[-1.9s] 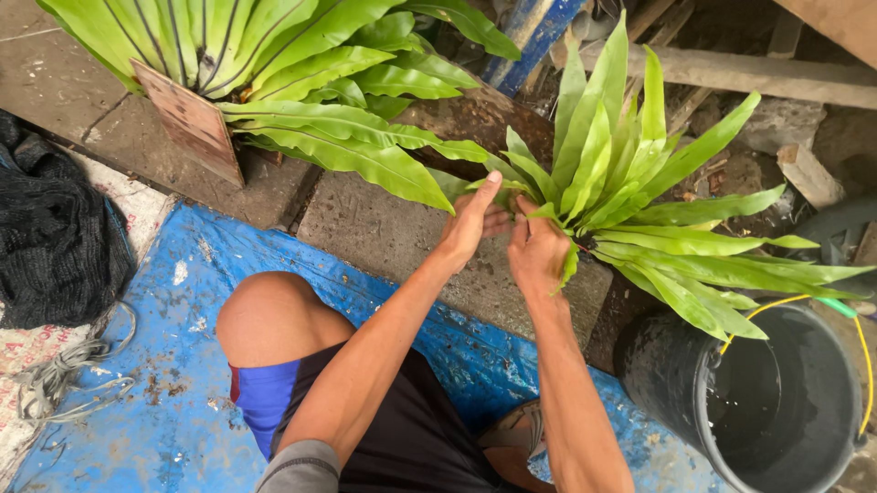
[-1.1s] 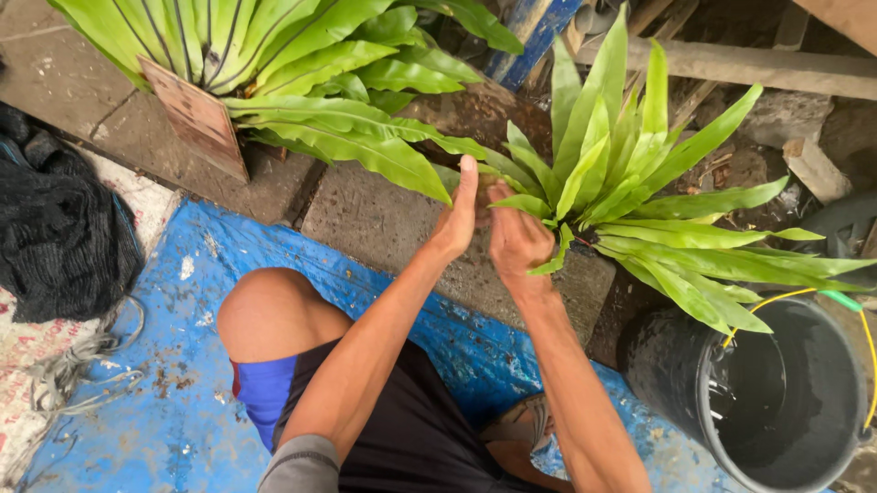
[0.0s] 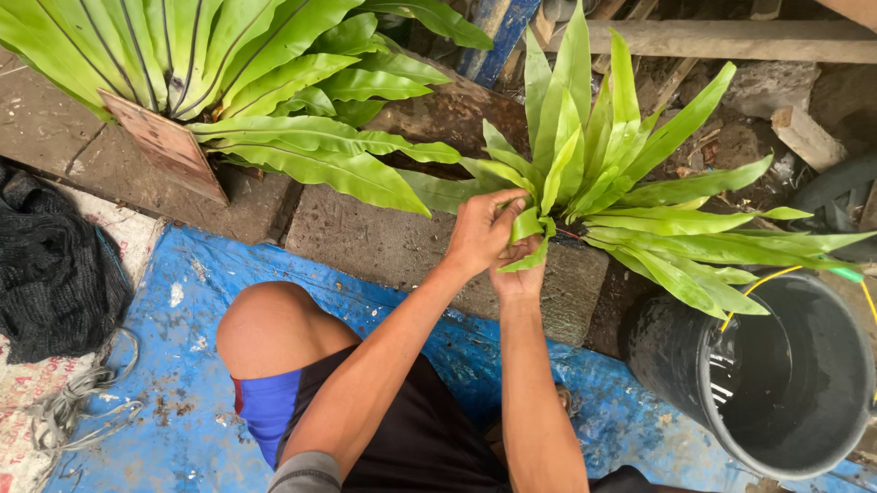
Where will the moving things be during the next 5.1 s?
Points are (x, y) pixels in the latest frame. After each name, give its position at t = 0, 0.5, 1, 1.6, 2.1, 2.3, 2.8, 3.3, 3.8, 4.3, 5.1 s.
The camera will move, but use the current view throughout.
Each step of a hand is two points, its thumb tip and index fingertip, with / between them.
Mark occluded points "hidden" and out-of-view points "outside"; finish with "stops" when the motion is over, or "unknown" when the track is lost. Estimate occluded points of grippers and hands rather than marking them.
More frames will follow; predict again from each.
small yellow-brown sponge: hidden hidden hidden (483, 202) (511, 209) (522, 213) (549, 220) (537, 215) (519, 198) (516, 195) (511, 191)
smaller green bird's nest fern: (600, 192) (591, 193) (586, 191) (586, 192) (586, 191) (583, 189) (615, 191) (612, 193) (604, 188) stops
left hand: (519, 204)/(524, 194) (501, 197)/(501, 188) (504, 200)/(489, 192) (506, 207)/(489, 192) (506, 199)/(503, 181) (514, 202)/(512, 177) (505, 208)/(498, 206) (511, 193)/(504, 196) (489, 189)/(486, 201) (483, 186)/(484, 212) (471, 183)/(471, 217)
right hand: (525, 224)/(518, 213) (515, 234)/(519, 216) (505, 228)/(505, 211) (486, 225)/(480, 208) (472, 242)/(465, 240) (503, 223)/(496, 214) (569, 218)/(559, 198) (534, 219)/(546, 195) (511, 208)/(516, 193) stops

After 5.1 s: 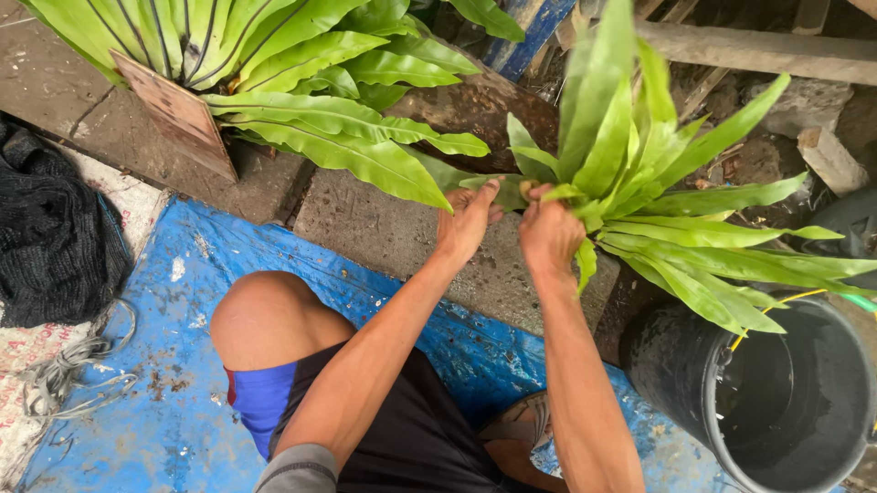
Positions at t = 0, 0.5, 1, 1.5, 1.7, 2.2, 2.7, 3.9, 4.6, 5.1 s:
small yellow-brown sponge: (532, 190) (530, 186) (520, 179) (516, 178) (512, 178) (477, 169) (477, 254) (529, 186) (476, 166) (459, 277)
smaller green bird's nest fern: (625, 194) (626, 193) (620, 195) (619, 194) (619, 196) (607, 194) (605, 192) (620, 191) (607, 191) (611, 193)
left hand: (492, 179)/(489, 215) (492, 184)/(489, 210) (483, 176)/(497, 167) (473, 168)/(497, 166) (474, 168)/(498, 165) (445, 155)/(494, 164) (477, 164)/(504, 155) (500, 180)/(513, 185) (456, 155)/(489, 183) (503, 179)/(517, 169)
right hand: (532, 202)/(531, 190) (531, 205)/(532, 173) (515, 178)/(510, 172) (518, 180)/(516, 169) (512, 181)/(505, 173) (483, 185)/(481, 174) (485, 263)/(486, 249) (533, 194)/(537, 187) (482, 187)/(483, 174) (473, 271)/(475, 260)

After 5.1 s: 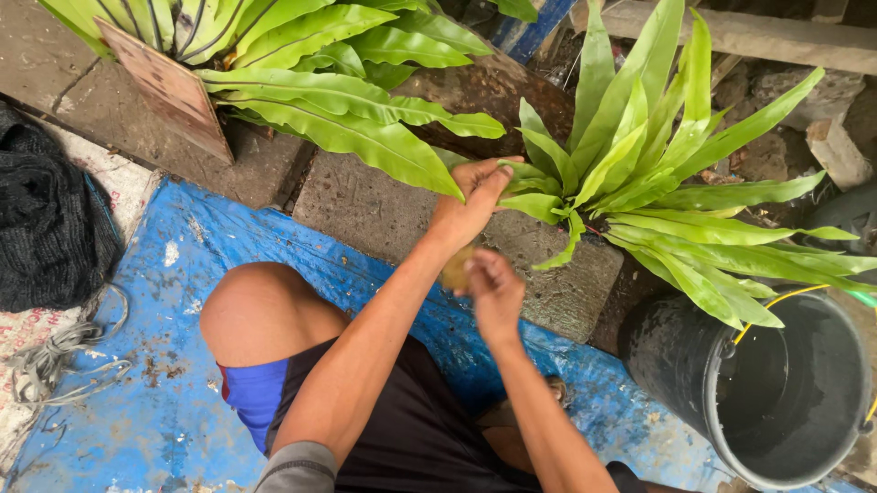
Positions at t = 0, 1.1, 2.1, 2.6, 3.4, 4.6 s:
small yellow-brown sponge: (459, 270) (551, 178) (532, 181) (470, 256) hidden (512, 237)
smaller green bird's nest fern: (617, 186) (620, 190) (619, 190) (625, 199) (656, 216) (629, 200)
left hand: (507, 171)/(520, 160) (509, 168)/(526, 166) (522, 188)/(512, 163) (529, 183)/(529, 164) (520, 256)/(525, 250) (498, 185)/(507, 190)
right hand: (473, 263)/(475, 252) (542, 219)/(541, 202) (529, 212)/(523, 191) (490, 242)/(488, 230) (719, 370)/(713, 346) (514, 218)/(500, 217)

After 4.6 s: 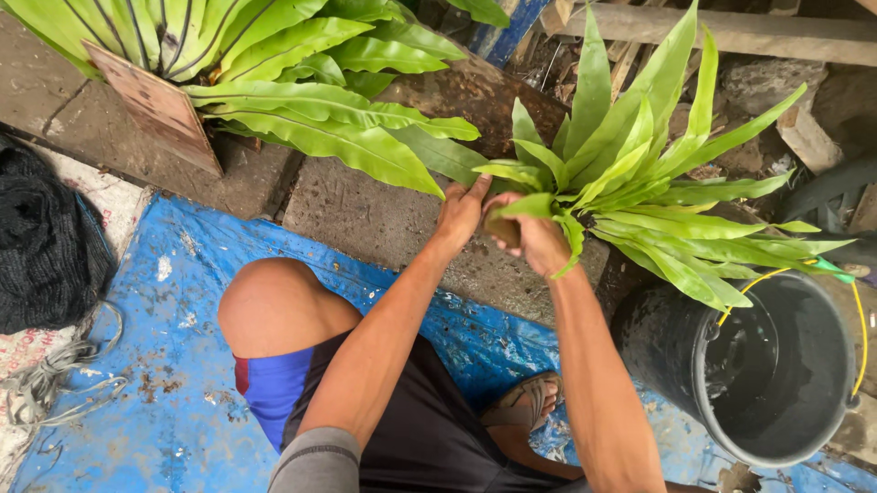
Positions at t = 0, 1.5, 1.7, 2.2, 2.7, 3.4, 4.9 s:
small yellow-brown sponge: (502, 226) (508, 166) (498, 157) (495, 139) (500, 127) (508, 106) (509, 148)
smaller green bird's nest fern: (612, 183) (619, 178) (617, 173) (620, 178) (623, 182) (633, 186) (593, 182)
left hand: (485, 177)/(494, 181) (490, 169)/(500, 158) (484, 164)/(493, 156) (474, 152)/(481, 146) (492, 175)/(496, 126) (489, 179)/(489, 100) (532, 173)/(546, 149)
right hand: (502, 207)/(489, 207) (512, 176)/(517, 165) (507, 171)/(510, 162) (501, 153)/(506, 143) (515, 140)/(517, 129) (517, 118)/(522, 107) (532, 141)/(512, 134)

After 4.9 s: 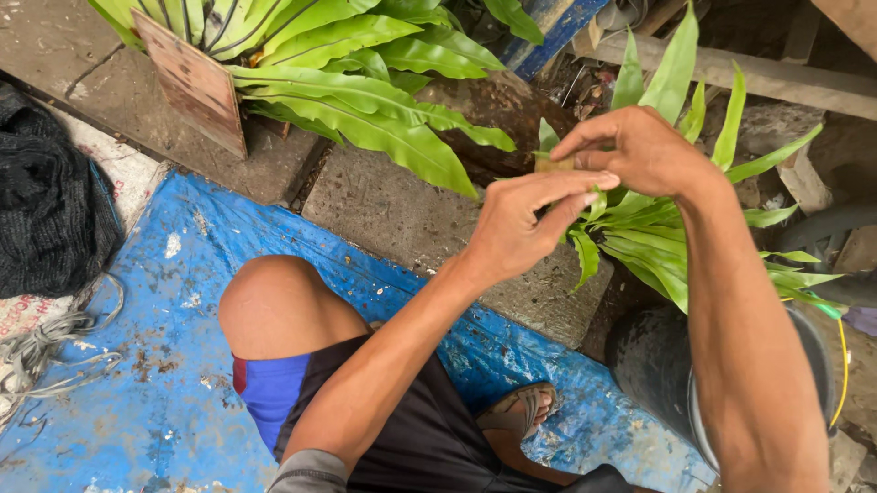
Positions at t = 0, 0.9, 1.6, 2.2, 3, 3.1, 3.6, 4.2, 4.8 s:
small yellow-brown sponge: (552, 164) hidden hidden (601, 177) (565, 155) (566, 151) (571, 136) (667, 297) (542, 225)
smaller green bird's nest fern: (639, 210) (638, 186) (642, 212) (639, 214) (665, 212) (665, 212) (665, 216) (655, 216) (656, 230)
left hand: (586, 194)/(604, 173) (591, 184)/(606, 166) (566, 151)/(577, 129) (566, 151)/(576, 128) (585, 174)/(554, 89) (585, 179)/(556, 102) (576, 172)/(577, 153) (560, 171)/(556, 151) (577, 199)/(595, 165)
right hand: (577, 160)/(558, 151) (558, 194)/(570, 193) (590, 206)/(578, 192) (605, 204)/(615, 190) (584, 170)/(574, 147) (582, 165)/(571, 144) (579, 153)/(564, 125) (662, 312)/(670, 291) (543, 232)/(582, 206)

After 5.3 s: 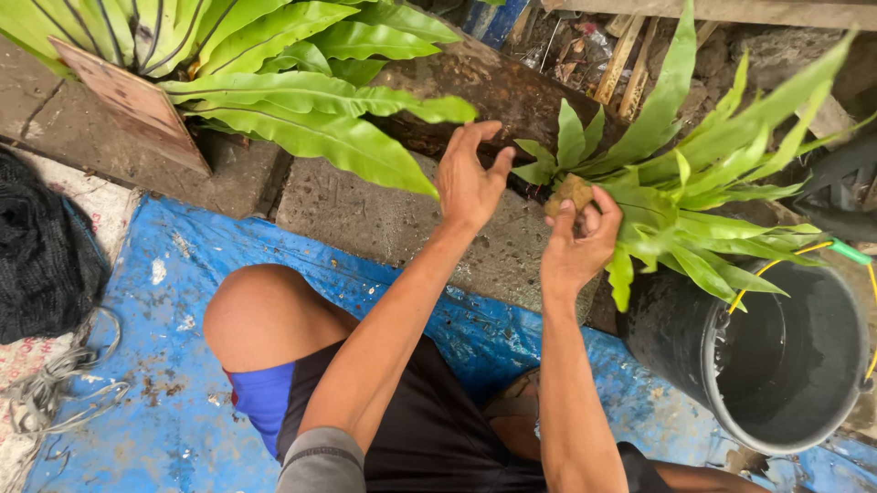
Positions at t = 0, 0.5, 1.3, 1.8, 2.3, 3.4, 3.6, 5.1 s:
small yellow-brown sponge: (569, 197) (531, 171) hidden hidden (532, 157) (479, 241) (461, 276) (516, 166)
left hand: (512, 157)/(496, 130) (529, 169)/(530, 161) (515, 162)/(519, 158) (513, 164)/(517, 160) (506, 161)/(509, 153) (521, 154)/(518, 138) (534, 169)/(524, 150) (525, 177)/(511, 149)
right hand: (568, 203)/(593, 188) (537, 194)/(549, 179) (544, 171)/(548, 162) (541, 169)/(546, 159) (540, 161)/(540, 150) (483, 254)/(486, 240) (472, 267)/(472, 256) (518, 192)/(509, 181)

